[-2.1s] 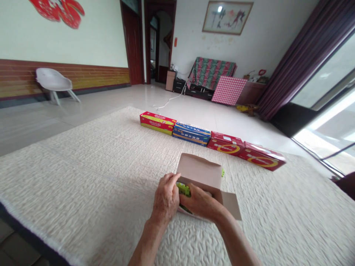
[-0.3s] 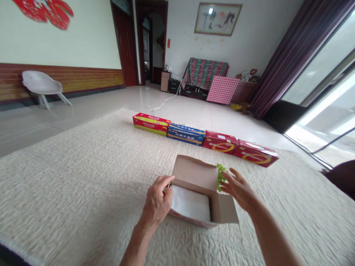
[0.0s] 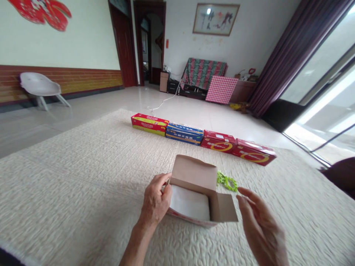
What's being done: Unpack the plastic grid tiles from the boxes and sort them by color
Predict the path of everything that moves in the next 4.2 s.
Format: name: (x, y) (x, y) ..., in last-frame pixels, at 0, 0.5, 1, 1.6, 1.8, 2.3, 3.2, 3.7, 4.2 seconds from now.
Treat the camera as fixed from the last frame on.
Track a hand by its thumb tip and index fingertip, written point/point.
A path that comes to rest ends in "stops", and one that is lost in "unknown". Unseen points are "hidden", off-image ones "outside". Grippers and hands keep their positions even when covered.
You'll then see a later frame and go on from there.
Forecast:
white and red cardboard box: (193, 194) (194, 195) (196, 195) (195, 200) (195, 201) (195, 202) (193, 204) (214, 211) (327, 223)
left hand: (166, 184)/(171, 175) (164, 179)/(165, 173) (170, 188)/(172, 170) (166, 191)/(174, 174) (169, 191)/(174, 176) (175, 194)/(178, 187) (181, 198)/(180, 181) (201, 202)/(200, 188) (223, 205)/(219, 192)
right hand: (241, 196)/(240, 190) (233, 205)/(227, 198) (219, 208)/(224, 187) (214, 209)/(210, 196) (213, 209)/(210, 196) (213, 213)/(208, 199) (210, 216)/(200, 198) (244, 249)/(225, 211) (345, 244)/(349, 230)

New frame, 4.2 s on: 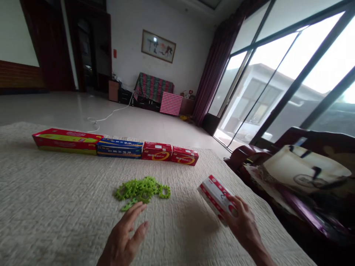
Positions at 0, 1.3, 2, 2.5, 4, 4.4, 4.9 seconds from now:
red battery box with yellow ring: (185, 157) (187, 158) (158, 216) (156, 213) (157, 218) (155, 222) (153, 224)
left hand: (144, 220)/(146, 206) (182, 157)/(184, 158) (138, 232)/(146, 232) (139, 226)/(142, 225) (129, 231)/(139, 208) (129, 232)/(139, 207) (122, 213)/(123, 198)
right hand: (225, 211)/(227, 199) (192, 159)/(190, 160) (168, 228)/(163, 231) (161, 228)/(161, 228) (172, 217)/(176, 203) (171, 212)/(174, 206) (180, 207)/(178, 198)

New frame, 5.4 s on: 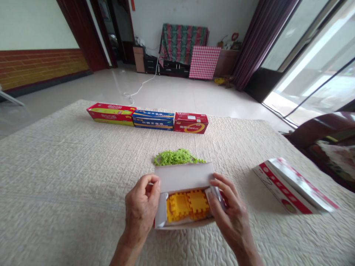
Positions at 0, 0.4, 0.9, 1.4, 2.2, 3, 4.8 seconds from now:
red battery box with yellow ring: (187, 198) (188, 197) (188, 198) (188, 197) (185, 204) (179, 148) (195, 228)
yellow plastic grid tiles: (187, 205) (188, 205) (187, 206) (186, 206) (182, 209) (178, 169) (174, 173)
left hand: (158, 182)/(157, 180) (168, 197)/(161, 177) (148, 192)/(154, 189) (158, 201)/(160, 188) (148, 197)/(158, 179) (148, 155)/(153, 143) (155, 223)/(164, 200)
right hand: (214, 194)/(211, 186) (216, 198)/(213, 182) (228, 198)/(223, 196) (216, 200)/(218, 199) (222, 211)/(214, 192) (201, 163)/(203, 156) (231, 218)/(226, 204)

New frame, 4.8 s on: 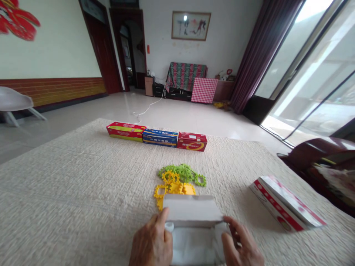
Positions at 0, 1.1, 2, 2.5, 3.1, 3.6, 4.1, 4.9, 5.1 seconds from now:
red battery box with yellow ring: (194, 233) (186, 197) (187, 203) (183, 203) (186, 203) stops
left hand: (159, 227)/(167, 208) (156, 189)/(154, 179) (163, 190)/(162, 180) (160, 190)/(163, 183) (163, 192)/(165, 185) (163, 189)/(165, 184) (163, 189)/(164, 184) (163, 190)/(166, 182) (163, 193)/(166, 182)
right hand: (225, 224)/(222, 213) (217, 200)/(222, 191) (205, 208)/(211, 189) (209, 200)/(207, 198) (213, 198)/(207, 196) (212, 198)/(207, 198) (207, 202)/(206, 200) (201, 209)/(203, 198) (203, 208)/(204, 197)

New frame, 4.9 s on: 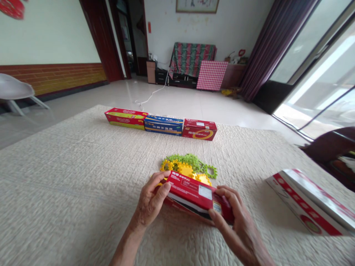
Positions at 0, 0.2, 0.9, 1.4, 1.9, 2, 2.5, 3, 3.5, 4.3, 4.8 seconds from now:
red battery box with yellow ring: (194, 197) (195, 198) (196, 200) (196, 202) (193, 203) (192, 202) (191, 200) (249, 155) (241, 146) (248, 146) (248, 146)
left hand: (167, 183)/(170, 174) (168, 188)/(171, 174) (168, 196)/(175, 183) (172, 189)/(173, 189) (172, 188)/(173, 189) (171, 188)/(173, 189) (169, 186)/(172, 185) (168, 178)/(168, 175) (167, 182)/(169, 177) (196, 134)/(198, 120) (201, 137)/(202, 121)
right hand: (213, 208)/(216, 194) (215, 207)/(216, 193) (217, 212)/(217, 198) (212, 222)/(212, 208) (217, 227)/(201, 203) (214, 230)/(202, 203) (215, 218)/(206, 200) (260, 167)/(266, 153) (244, 145)/(250, 140) (206, 137)/(208, 120) (214, 135)/(213, 122)

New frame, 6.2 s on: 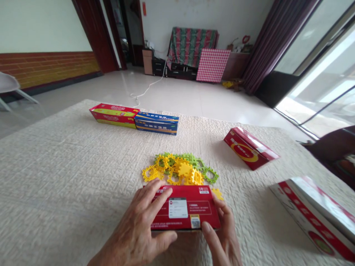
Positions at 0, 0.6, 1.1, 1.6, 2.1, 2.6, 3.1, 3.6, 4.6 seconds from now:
red battery box with yellow ring: (184, 208) (173, 217) (172, 224) (176, 223) (170, 228) (170, 216) (171, 215) (169, 215) (172, 208)
left hand: (164, 226)/(171, 190) (149, 231)/(164, 192) (145, 236)/(162, 197) (150, 232)/(163, 198) (150, 213)/(133, 170) (141, 191)/(138, 185) (142, 202)/(142, 180) (124, 199)/(125, 186) (137, 195)/(135, 183)
right hand: (208, 220)/(215, 198) (198, 232)/(204, 191) (196, 237)/(201, 197) (204, 233)/(203, 201) (216, 211)/(212, 202) (201, 215)/(204, 198) (207, 226)/(207, 198) (215, 220)/(217, 210) (208, 223)/(207, 197)

